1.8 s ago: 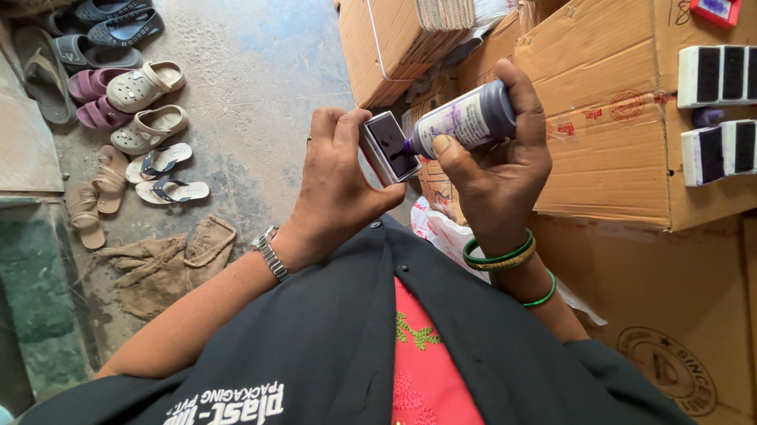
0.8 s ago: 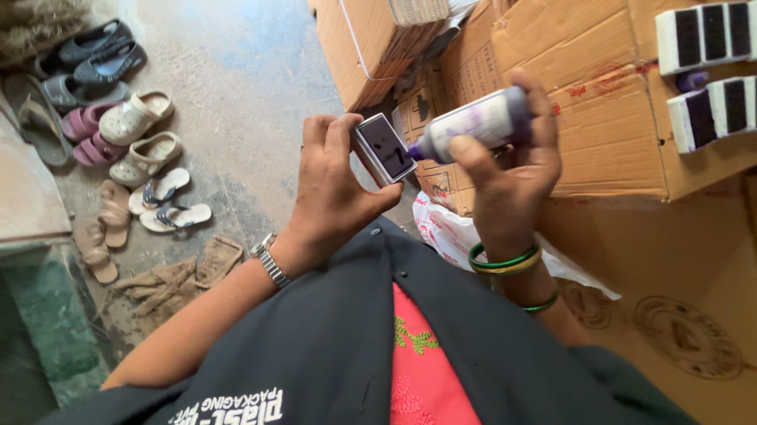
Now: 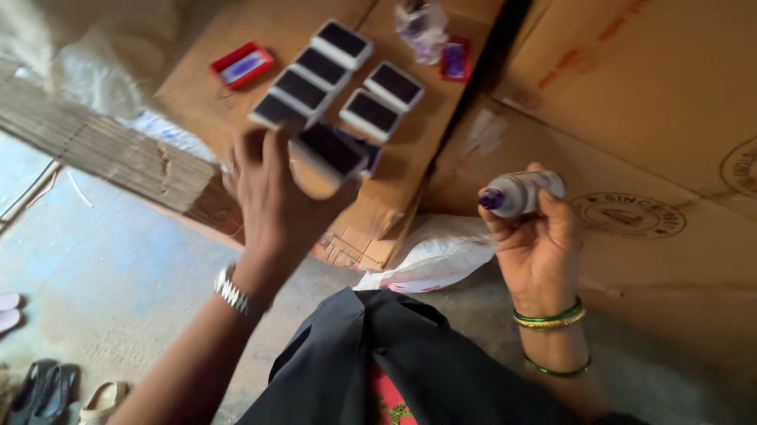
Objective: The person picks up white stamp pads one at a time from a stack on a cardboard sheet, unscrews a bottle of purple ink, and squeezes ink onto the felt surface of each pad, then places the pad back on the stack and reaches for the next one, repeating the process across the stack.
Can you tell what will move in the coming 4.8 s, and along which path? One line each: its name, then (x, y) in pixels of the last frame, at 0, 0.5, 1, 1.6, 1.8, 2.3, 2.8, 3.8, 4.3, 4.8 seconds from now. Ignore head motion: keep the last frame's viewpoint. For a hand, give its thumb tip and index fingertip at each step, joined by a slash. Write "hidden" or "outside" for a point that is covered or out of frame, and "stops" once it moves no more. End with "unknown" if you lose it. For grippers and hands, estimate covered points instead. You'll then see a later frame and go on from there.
purple ink bottle: (520, 194) (606, 180) (569, 135) (468, 162) (445, 189) (441, 353) outside (409, 366) (199, 310) (89, 301)
white stamp pad: (326, 156) (416, 45) (407, 47) (407, 47) (407, 47) hidden hidden hidden hidden hidden
white stamp pad: (277, 114) (277, 114) (277, 114) (268, 123) (260, 121) hidden hidden (318, 385) (154, 358) (72, 357)
left hand: (349, 184)/(296, 130) (431, 79)/(387, 45) (285, 129)/(225, 64) (288, 162)/(245, 117) (275, 153)/(231, 110) (382, 262)/(372, 211) (458, 355)/(463, 298) (340, 412)/(300, 344) (210, 376)/(151, 325) (152, 362)/(72, 332)
right hand: (547, 194)/(533, 170) (633, 182)/(615, 171) (594, 133)/(583, 130) (497, 157)/(483, 138) (477, 194)/(474, 168) (456, 369)/(469, 342) outside (410, 388)/(444, 328) (183, 332)/(222, 264) (87, 325)/(82, 251)

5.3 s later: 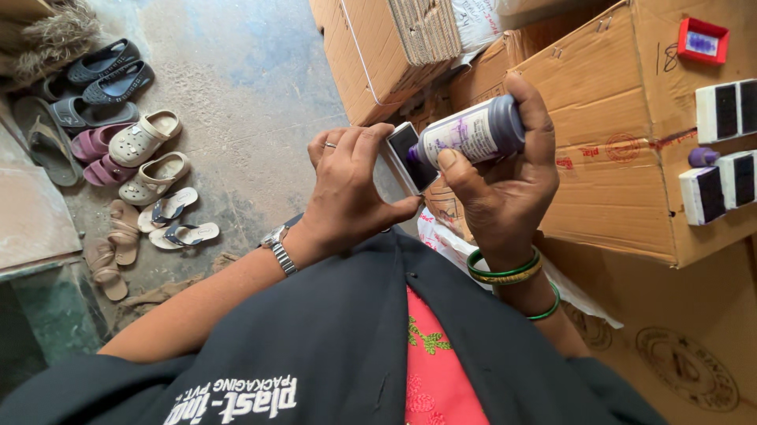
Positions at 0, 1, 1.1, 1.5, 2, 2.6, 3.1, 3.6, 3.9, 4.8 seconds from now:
purple ink bottle: (470, 135) (470, 130) (471, 128) (479, 131) (469, 142) (473, 132) (486, 143) (529, 152) (671, 241) outside
white stamp pad: (410, 158) (407, 168) (407, 167) (411, 165) (413, 170) (411, 172) (415, 167) (439, 159) (542, 134) (637, 109)
left hand: (412, 198)/(388, 127) (412, 208)/(386, 137) (412, 207)/(384, 136) (416, 205)/(386, 134) (417, 209)/(389, 140) (414, 211)/(391, 142) (416, 205)/(395, 135) (431, 195)/(426, 124) (523, 171)/(538, 99) (660, 139)/(653, 65)
right hand: (448, 155)/(510, 90) (449, 147)/(508, 85) (451, 147)/(509, 87) (457, 148)/(517, 88) (449, 162)/(507, 100) (454, 148)/(511, 92) (464, 159)/(526, 106) (520, 167)/(583, 133) (684, 257)/(720, 231) outside

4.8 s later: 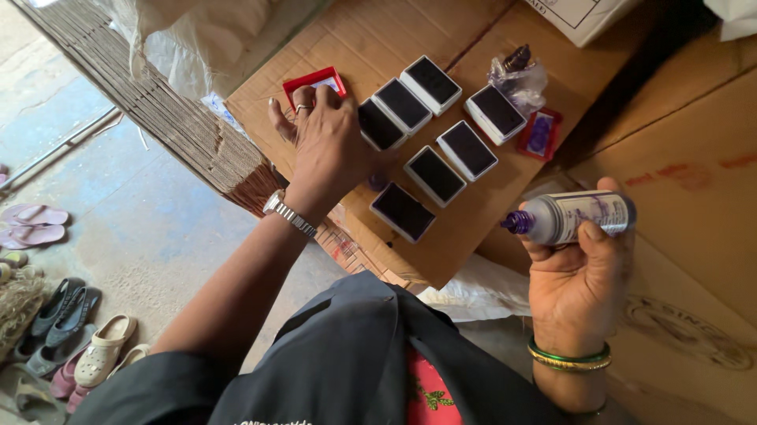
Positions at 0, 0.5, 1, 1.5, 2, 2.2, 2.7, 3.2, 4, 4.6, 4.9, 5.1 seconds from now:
purple ink bottle: (572, 217) (484, 197) (223, 232) (100, 263) (94, 274) (104, 269) (123, 259) (103, 274) (105, 273) (133, 265) (124, 272) (120, 278)
white stamp pad: (299, 171) (332, 131) stops
white stamp pad: (377, 124) (339, 208) (212, 290) (135, 314) (131, 317) (134, 317) (142, 316) stops
left hand: (404, 154)/(350, 103) (354, 239)/(311, 180) (237, 316)/(188, 266) (169, 332)/(105, 291) (163, 331)/(99, 297) (167, 332)/(102, 296) (177, 334)/(110, 293) stops
right hand: (589, 228)/(607, 190) (499, 212)/(515, 160) (215, 250)/(239, 183) (104, 288)/(93, 218) (100, 296)/(82, 228) (107, 291)/(91, 223) (125, 281)/(116, 213) (107, 298)/(94, 228) (107, 297)/(96, 227) (132, 286)/(127, 216) (125, 294)/(116, 224) (122, 301)/(111, 229)

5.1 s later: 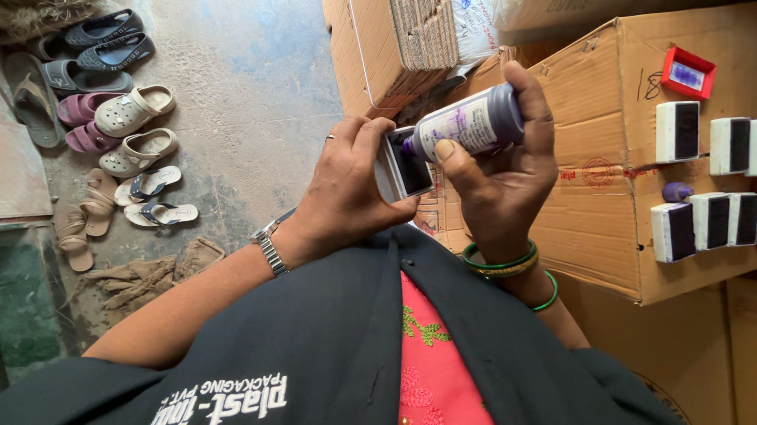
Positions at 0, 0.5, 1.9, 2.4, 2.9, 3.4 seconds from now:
purple ink bottle: (466, 125) (466, 132) (472, 124) (480, 124) (478, 131) (466, 142)
right hand: (447, 145)/(509, 80) (447, 151)/(507, 87) (453, 143)/(514, 83) (461, 143)/(523, 85) (460, 149)/(522, 90) (447, 161)/(505, 99)

